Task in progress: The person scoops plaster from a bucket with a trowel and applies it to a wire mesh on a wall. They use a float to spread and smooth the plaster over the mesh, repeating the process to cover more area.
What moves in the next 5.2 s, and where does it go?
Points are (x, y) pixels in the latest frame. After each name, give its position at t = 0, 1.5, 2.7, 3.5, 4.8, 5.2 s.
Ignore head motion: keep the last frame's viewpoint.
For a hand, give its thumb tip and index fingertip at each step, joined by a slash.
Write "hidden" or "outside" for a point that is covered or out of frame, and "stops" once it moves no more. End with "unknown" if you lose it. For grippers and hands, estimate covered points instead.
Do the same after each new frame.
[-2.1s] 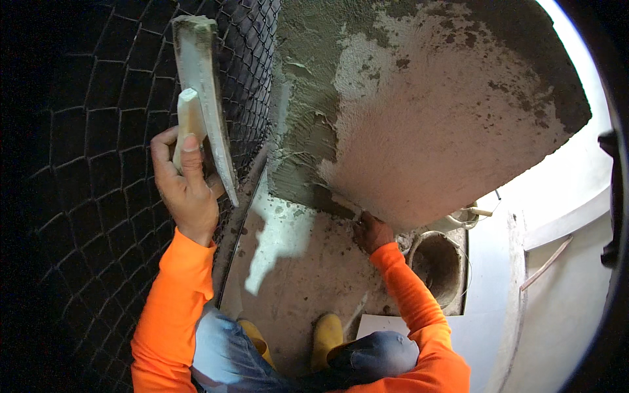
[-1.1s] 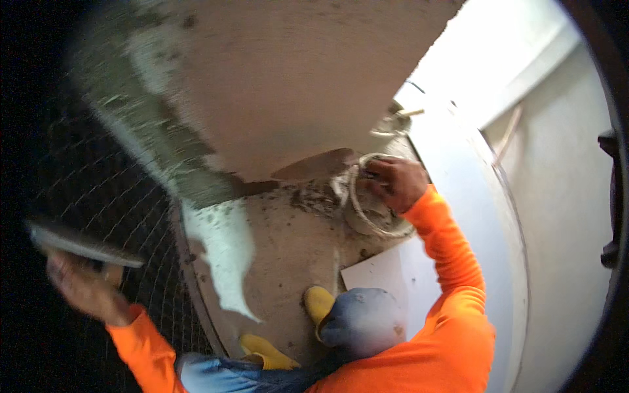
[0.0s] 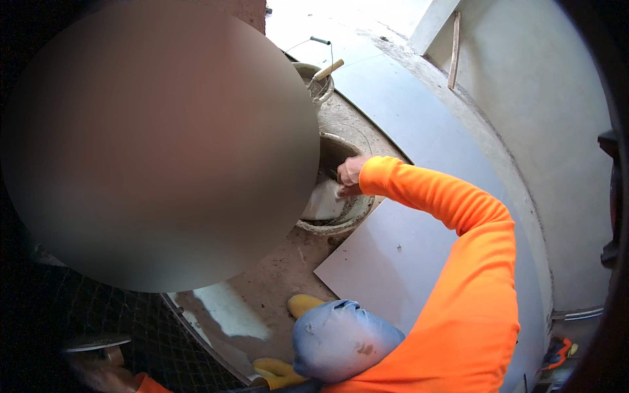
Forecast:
pointed steel trowel with wooden handle: (327, 196) (188, 272) (115, 217) (122, 202) (172, 234) (163, 230)
right hand: (349, 193)/(357, 188) (190, 263)/(205, 252) (144, 227)/(148, 207) (160, 226)/(157, 207) (189, 239)/(184, 226) (182, 234)/(184, 224)

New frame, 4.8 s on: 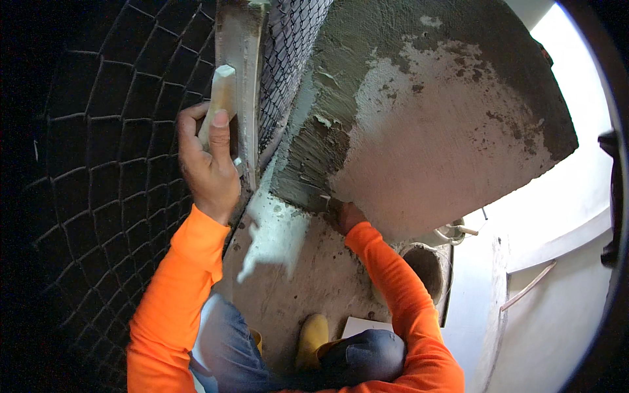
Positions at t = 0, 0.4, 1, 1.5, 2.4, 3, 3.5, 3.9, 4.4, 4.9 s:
rectangular plastering float with wooden handle: (238, 86) (229, 87) (224, 92) (241, 95) (193, 134) (225, 141) (225, 140) (244, 149) (252, 136) (253, 122)
pointed steel trowel with wooden handle: (320, 196) (328, 190) (330, 199) (319, 195) (442, 221) (415, 290) (418, 287) (412, 203) (382, 130) (367, 102)
left hand: (221, 113)/(216, 110) (213, 115)/(209, 112) (208, 117)/(209, 117) (227, 116)/(224, 114) (183, 121)/(164, 108) (215, 133)/(214, 133) (211, 132)/(215, 133) (229, 146)/(235, 148) (233, 137)/(239, 140) (232, 128)/(241, 132)
right hand: (327, 214)/(331, 204) (338, 209)/(342, 206) (336, 215)/(340, 207) (321, 215)/(325, 207) (448, 251)/(449, 253) (419, 298)/(420, 298) (421, 307)/(428, 307) (433, 250)/(435, 250) (412, 169)/(408, 178) (391, 145)/(403, 140)

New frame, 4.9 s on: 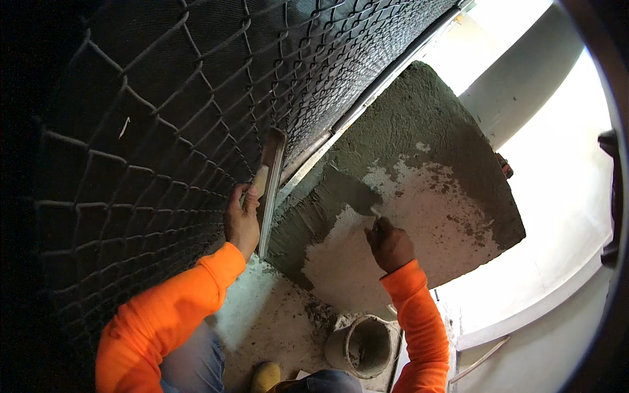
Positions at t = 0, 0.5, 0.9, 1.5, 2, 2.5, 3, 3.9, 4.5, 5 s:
rectangular plastering float with wooden handle: (268, 187) (256, 186) (252, 189) (256, 195) (248, 193) (365, 251) (368, 180) (362, 239) (373, 201) (354, 192)
pointed steel trowel with wooden handle: (362, 198) (330, 224) (398, 192) (349, 217) (377, 344) (358, 357) stops
left hand: (253, 186)/(254, 190) (242, 184)/(240, 185) (240, 187)/(239, 188) (246, 194)/(245, 197) (244, 207)/(237, 199) (351, 277)/(341, 260) (378, 356)/(394, 349) (385, 366)/(395, 364) (386, 371)/(397, 369) (383, 372)/(398, 369)
right hand: (368, 231)/(378, 229) (339, 247)/(345, 243) (393, 228)/(399, 230) (360, 248)/(368, 249) (371, 356)/(375, 360) (337, 289)/(355, 271) (362, 223)/(371, 206) (361, 255)/(368, 238) (372, 236)/(377, 218) (356, 235)/(357, 219)

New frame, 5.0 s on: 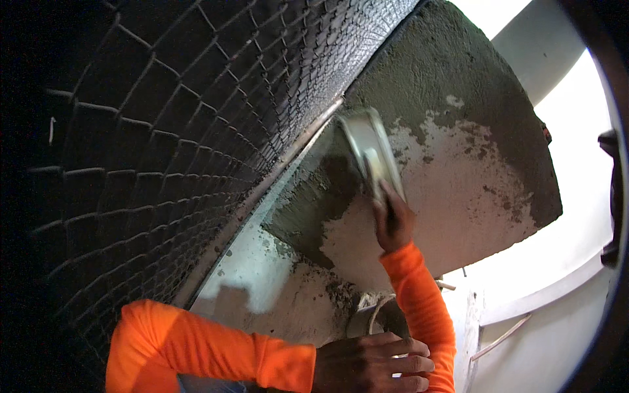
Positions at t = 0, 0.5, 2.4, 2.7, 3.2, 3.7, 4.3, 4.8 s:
rectangular plastering float with wooden handle: (374, 159) (378, 194) (334, 205) (355, 206) (327, 203) (336, 234) (354, 233) (313, 229)
left hand: (409, 383)/(425, 382) (403, 383)/(418, 380) (404, 390)/(410, 386) (400, 392)/(411, 385) outside/(401, 385) (392, 391)/(395, 387) (391, 391)/(397, 382) (395, 385)/(400, 380)
right hand: (378, 210)/(379, 191) (384, 239)/(385, 218) (348, 240)/(346, 221) (355, 240)/(353, 224) (334, 242)/(330, 227) (349, 260)/(344, 246) (363, 268)/(359, 253) (318, 251)/(312, 235)

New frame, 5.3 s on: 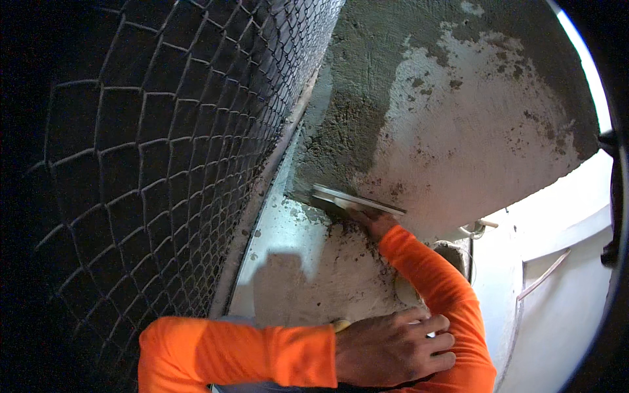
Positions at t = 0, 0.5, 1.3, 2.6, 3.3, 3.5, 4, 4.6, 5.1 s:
rectangular plastering float with wooden handle: (356, 200) (393, 207) (401, 216) (380, 213) (331, 191) (329, 203) (341, 208) (374, 220) (378, 219)
left hand: (438, 365)/(443, 358) (431, 361)/(440, 351) (427, 365)/(437, 353) (425, 362)/(429, 353) (442, 355)/(438, 352) (439, 351)/(435, 348) (428, 342)/(427, 338) (426, 340)/(431, 332) (420, 352)/(428, 342)
right hand: (361, 216)/(350, 198) (388, 224)/(380, 209) (396, 233)/(390, 218) (380, 233)/(372, 217) (335, 216)/(327, 201) (333, 221)/(321, 209) (339, 227)/(330, 212) (369, 236)/(361, 221) (376, 236)/(369, 219)

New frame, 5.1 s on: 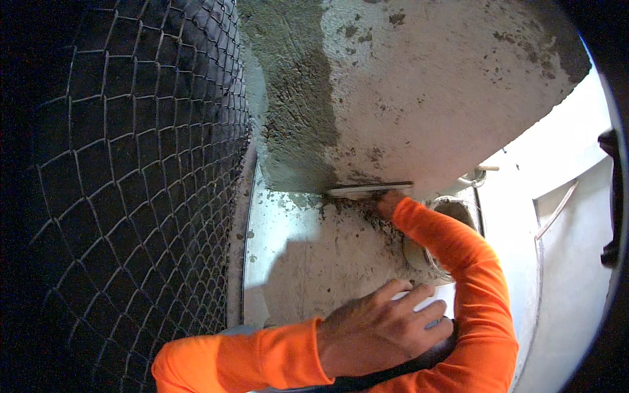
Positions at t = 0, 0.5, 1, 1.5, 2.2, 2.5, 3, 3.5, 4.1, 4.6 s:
rectangular plastering float with wooden handle: (369, 190) (400, 189) (394, 189) (406, 197) (330, 244) (348, 254) (418, 231) (418, 236) (410, 246) (412, 224)
pointed steel trowel with wooden handle: (445, 257) (445, 257) (445, 257) (445, 257) (445, 257) (440, 254) (480, 257) (467, 249) (475, 241) (455, 262)
left hand: (427, 339)/(435, 324) (425, 346)/(439, 331) (427, 342)/(436, 330) (405, 316)/(410, 302) (325, 256)/(315, 250) (342, 250)/(335, 241) (415, 237)/(427, 242) (417, 235)/(427, 249) (405, 249)/(411, 256) (407, 227)/(416, 235)
right hand: (370, 207)/(360, 192) (395, 203)/(386, 187) (390, 201)/(383, 188) (408, 215)/(404, 203) (400, 251)/(400, 242) (438, 261)/(446, 261) (456, 293)/(467, 285) (438, 280)/(450, 275) (457, 279)/(456, 271) (455, 297)/(440, 295)

